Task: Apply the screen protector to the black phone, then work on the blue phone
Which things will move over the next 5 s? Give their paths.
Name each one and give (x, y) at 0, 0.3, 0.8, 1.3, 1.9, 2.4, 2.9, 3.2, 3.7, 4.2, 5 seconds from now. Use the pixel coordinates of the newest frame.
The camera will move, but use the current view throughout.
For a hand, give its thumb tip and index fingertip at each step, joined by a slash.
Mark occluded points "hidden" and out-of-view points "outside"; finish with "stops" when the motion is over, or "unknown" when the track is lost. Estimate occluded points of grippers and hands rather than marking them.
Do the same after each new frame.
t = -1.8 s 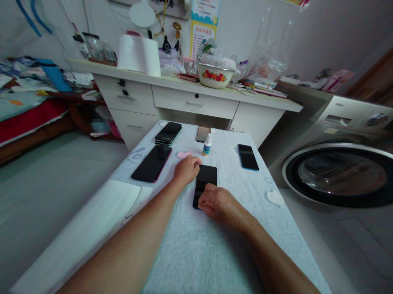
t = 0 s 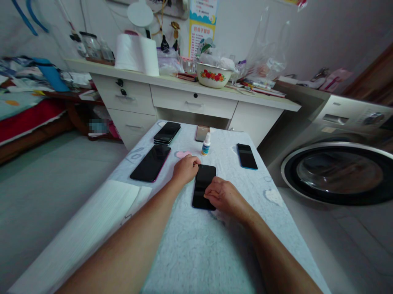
right hand: (208, 196)/(205, 198) (211, 187)/(210, 188) (213, 186)/(211, 188) (213, 199)/(210, 201) (213, 195)/(211, 196) (213, 183)/(212, 184) (215, 181)/(213, 181) (215, 187)/(214, 188) (216, 199)/(214, 201) (219, 205)/(214, 208) (213, 205)/(210, 208)

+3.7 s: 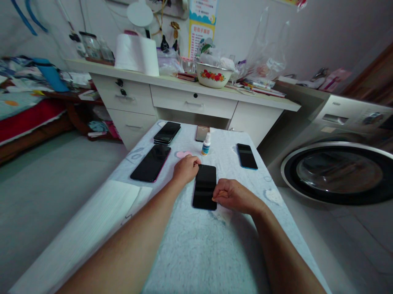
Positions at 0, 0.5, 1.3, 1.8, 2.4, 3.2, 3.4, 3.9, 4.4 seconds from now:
right hand: (216, 199)/(214, 201) (219, 205)/(214, 208) (213, 205)/(211, 208) (213, 206)/(211, 208) (206, 199)/(205, 200) (214, 183)/(211, 183) (211, 186)/(208, 188) (204, 198)/(200, 200) (205, 190)/(203, 191)

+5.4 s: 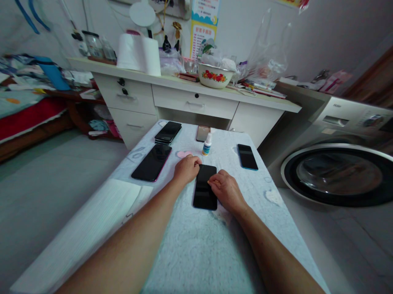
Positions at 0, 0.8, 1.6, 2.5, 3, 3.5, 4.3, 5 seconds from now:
right hand: (211, 182)/(209, 183) (201, 199)/(198, 201) (201, 202)/(198, 205) (207, 190)/(204, 192) (199, 205)/(196, 210) (197, 192)/(195, 195) (198, 205)/(194, 211) (197, 206)/(194, 211)

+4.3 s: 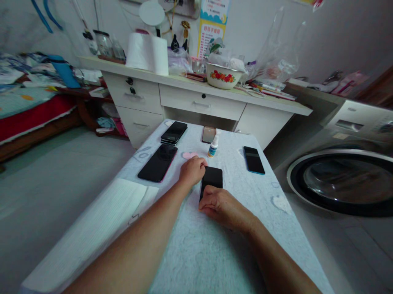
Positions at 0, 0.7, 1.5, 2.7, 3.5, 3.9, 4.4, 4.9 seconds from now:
right hand: (205, 209)/(201, 215) (204, 209)/(201, 215) (210, 184)/(207, 186) (218, 179)/(216, 180) (221, 184)/(219, 184) (213, 191)/(211, 193) (222, 175)/(220, 177) (223, 172)/(222, 174)

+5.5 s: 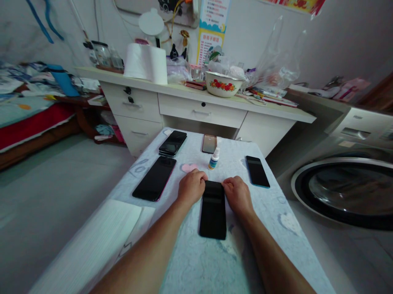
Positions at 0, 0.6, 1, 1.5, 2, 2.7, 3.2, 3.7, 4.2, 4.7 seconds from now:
right hand: (225, 183)/(223, 184) (221, 187)/(218, 189) (222, 182)/(219, 184) (213, 183)/(209, 183) (209, 182)/(203, 183) (209, 184)/(203, 185) (207, 199)/(200, 203) (206, 200)/(202, 203) (215, 183)/(212, 184) (209, 193)/(204, 196)

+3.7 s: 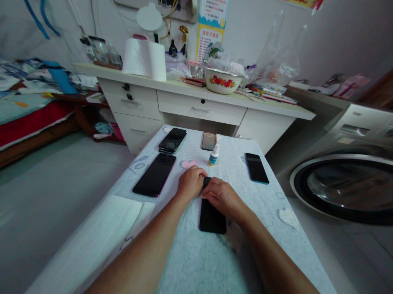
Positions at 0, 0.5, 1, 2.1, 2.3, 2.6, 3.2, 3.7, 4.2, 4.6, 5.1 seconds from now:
left hand: (200, 176)/(207, 177) (200, 176)/(207, 177) (200, 176)/(206, 177) (200, 177)/(206, 178) (200, 176)/(206, 178) (200, 176)/(206, 177) (201, 176)/(207, 177) (201, 176)/(207, 177) (202, 178)/(208, 177) (203, 181)/(209, 174) (215, 207)/(215, 200)
right hand: (206, 196)/(202, 198) (215, 178)/(212, 180) (209, 188)/(204, 192) (208, 204)/(204, 208) (209, 203)/(204, 206) (214, 188)/(210, 189) (219, 186)/(215, 186) (213, 207)/(209, 210) (213, 203)/(210, 204) (220, 189)/(217, 189) (225, 184)/(222, 185)

